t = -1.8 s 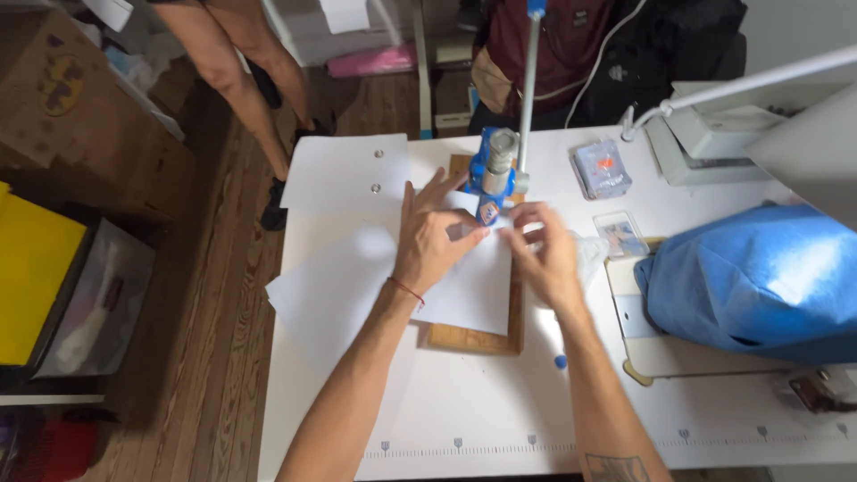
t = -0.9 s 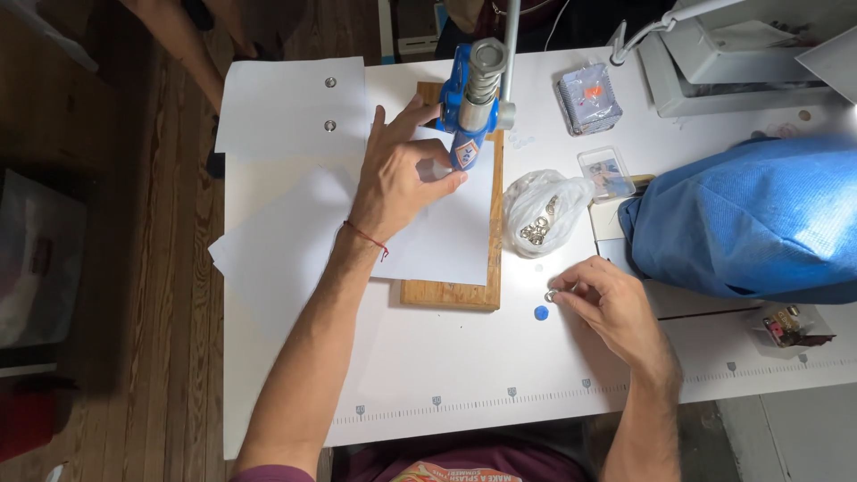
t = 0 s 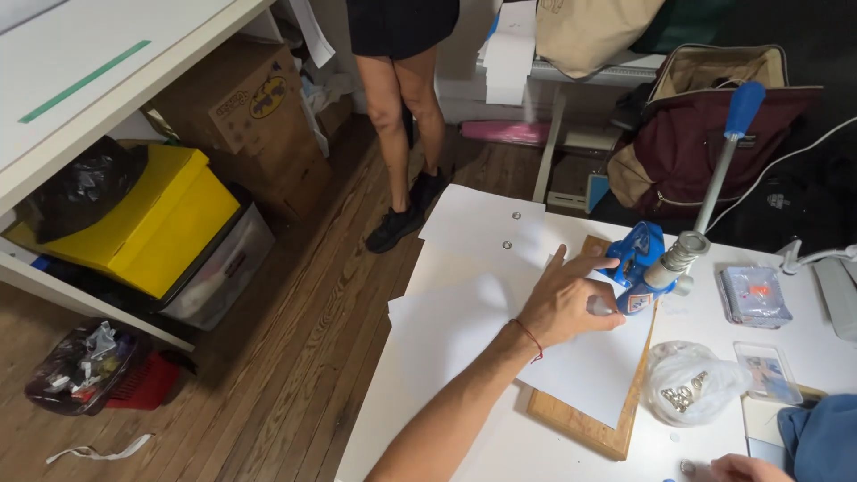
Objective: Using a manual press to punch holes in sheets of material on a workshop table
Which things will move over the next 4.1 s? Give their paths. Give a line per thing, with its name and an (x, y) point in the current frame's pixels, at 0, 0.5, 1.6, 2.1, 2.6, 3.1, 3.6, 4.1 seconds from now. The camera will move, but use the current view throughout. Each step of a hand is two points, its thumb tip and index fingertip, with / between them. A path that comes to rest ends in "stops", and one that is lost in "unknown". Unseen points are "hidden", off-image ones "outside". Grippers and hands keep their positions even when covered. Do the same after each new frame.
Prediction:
white sheet with two holes: (596, 355) (591, 357) (588, 362) (562, 327) (555, 320) (585, 302) (575, 339) (572, 349)
small metal washer: (688, 469) hidden (617, 316) (604, 303) hidden hidden hidden (614, 309)
left hand: (621, 322)/(612, 313) (618, 320)/(609, 313) (611, 321)/(608, 308) (373, 94)/(327, 55) (199, 150)/(188, 166) outside (602, 324)/(607, 318) (609, 327)/(611, 313)
right hand: (742, 458)/(737, 460) (680, 343)/(684, 334) (621, 323)/(629, 324) (605, 305)/(621, 308) (601, 302)/(615, 299) (624, 289)/(629, 283) (604, 311)/(619, 304) (618, 310)/(616, 307)

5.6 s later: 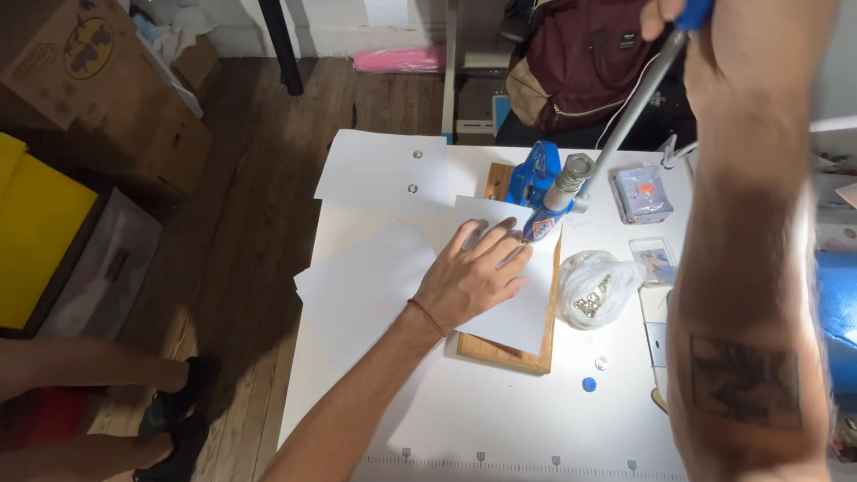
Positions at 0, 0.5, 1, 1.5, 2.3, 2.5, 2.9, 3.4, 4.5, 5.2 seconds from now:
white sheet with two holes: (506, 281) (506, 277) (509, 277) (501, 291) (501, 291) (501, 291) (501, 291) (475, 339) (476, 336) (483, 333)
left hand: (520, 274)/(523, 250) (514, 257)/(526, 249) (505, 253)/(528, 249) (530, 196)/(526, 188) (538, 224)/(535, 230) (535, 219)/(530, 227) (530, 222)/(518, 232) (457, 275)/(454, 269) (440, 374)/(436, 299) (396, 365)/(428, 310)

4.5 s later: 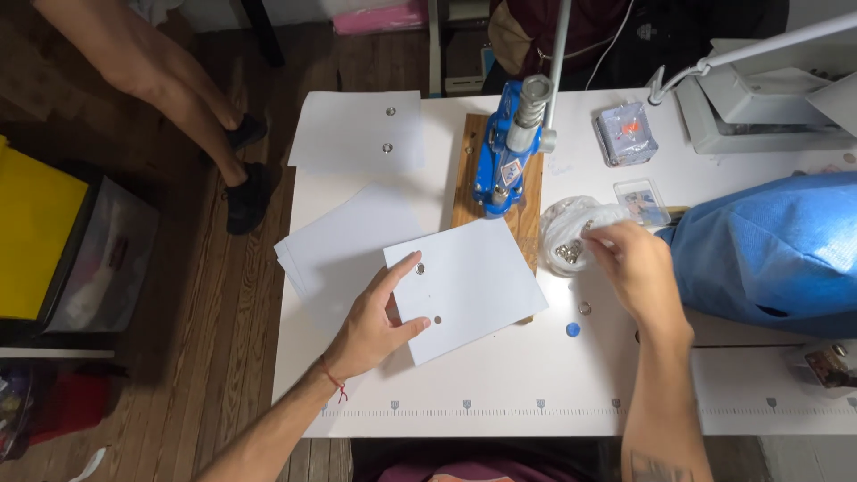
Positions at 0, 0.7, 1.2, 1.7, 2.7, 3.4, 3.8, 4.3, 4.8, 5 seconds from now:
white sheet with two holes: (465, 287) (471, 284) (488, 295) (482, 285) (487, 302) (488, 288) (510, 254) (513, 326) (497, 325) (490, 321)
small metal eyelet: hidden (597, 252) (536, 293) (504, 284) hidden (450, 277) (474, 276) (494, 275) (508, 275) (502, 277)
left hand: (426, 323)/(418, 251) (384, 318)/(410, 261) (474, 337)/(480, 340) (484, 285)/(476, 300) (480, 301)/(468, 288) (435, 277)/(443, 293) (473, 293)/(472, 285) (502, 349)/(511, 272) (502, 283)/(499, 255) (498, 285)/(494, 255)
right hand: (589, 247)/(587, 242) (598, 259)/(607, 261) (541, 297)/(542, 292) (512, 292)/(516, 288) (487, 297)/(494, 292) (511, 293)/(539, 288) (513, 294)/(511, 244) (511, 310)/(506, 304) (512, 273)/(526, 233) (509, 276)/(527, 222)

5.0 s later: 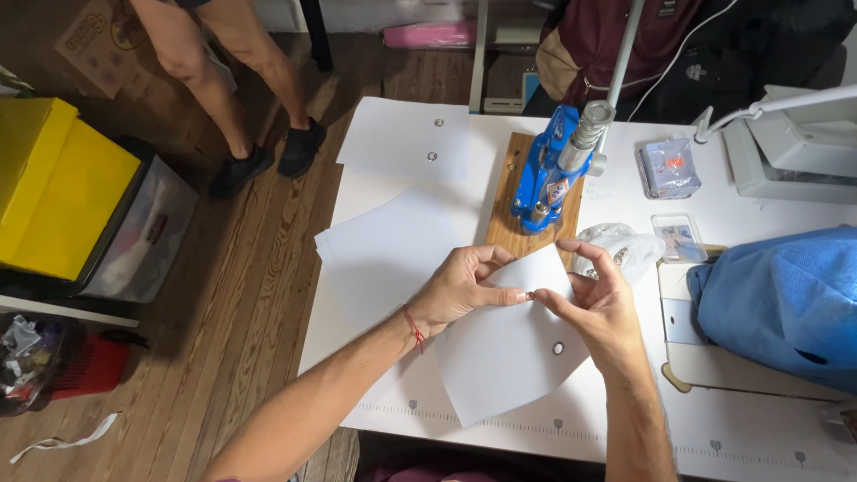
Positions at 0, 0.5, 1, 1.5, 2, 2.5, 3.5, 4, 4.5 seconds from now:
white sheet with two holes: (512, 337) (521, 292) (517, 260) (523, 256) (527, 254) (526, 254) (506, 256) stops
small metal washer: hidden hidden hidden (605, 328) (608, 328) (605, 324) (537, 207) (541, 211) hidden
small metal eyelet: (530, 295) (538, 247) hidden hidden hidden hidden hidden hidden hidden
left hand: (527, 302)/(524, 273) (532, 248)/(518, 216) (536, 211)/(536, 195) (542, 208)/(531, 205) (535, 209)/(523, 206) (535, 209)/(531, 206) stops
right hand: (538, 295)/(561, 244) (552, 238)/(568, 219) (557, 200)/(557, 201) (576, 213)/(581, 203) (606, 340)/(610, 326) (607, 339)/(609, 335) (550, 217)/(541, 217) (556, 229)/(559, 220) (552, 235)/(562, 226)

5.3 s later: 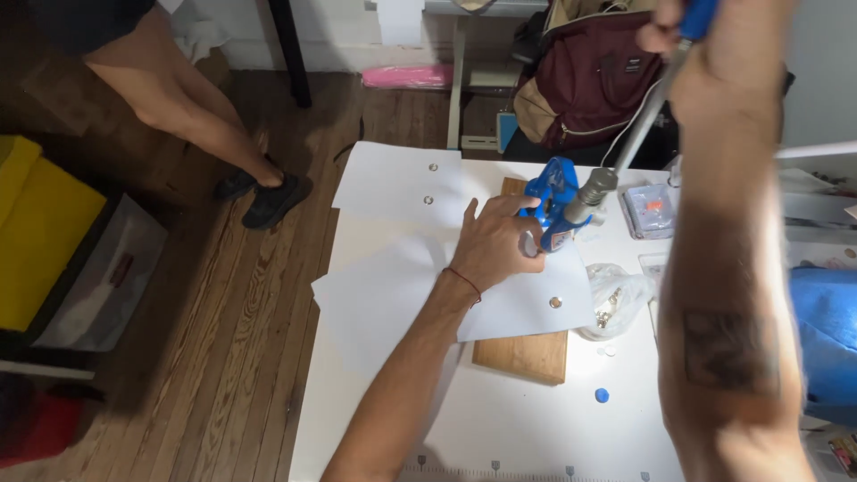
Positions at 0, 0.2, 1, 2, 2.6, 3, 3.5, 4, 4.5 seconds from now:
white sheet with two holes: (522, 292) (520, 290) (519, 298) (514, 289) (498, 342) (363, 156) (402, 180) stops
blue manual press with lever: (562, 201) (561, 201) (557, 192) (544, 213) stops
small metal eyelet: hidden hidden hidden hidden (512, 319) (360, 132) (438, 163) stops
left hand: (540, 259)/(535, 247) (541, 254)/(533, 247) (539, 257)/(530, 255) (518, 256)/(524, 219) (497, 317)/(504, 298) (348, 147)/(352, 131) (430, 222)/(433, 214) (393, 285)/(383, 249) (390, 304)/(372, 266)
right hand: outside outside/(767, 46) (787, 314)/(733, 313) (713, 179)/(717, 142) (575, 332)/(575, 292) (611, 395)/(610, 360) (666, 413)/(666, 388) (607, 377)/(610, 359) (613, 320)/(609, 317)

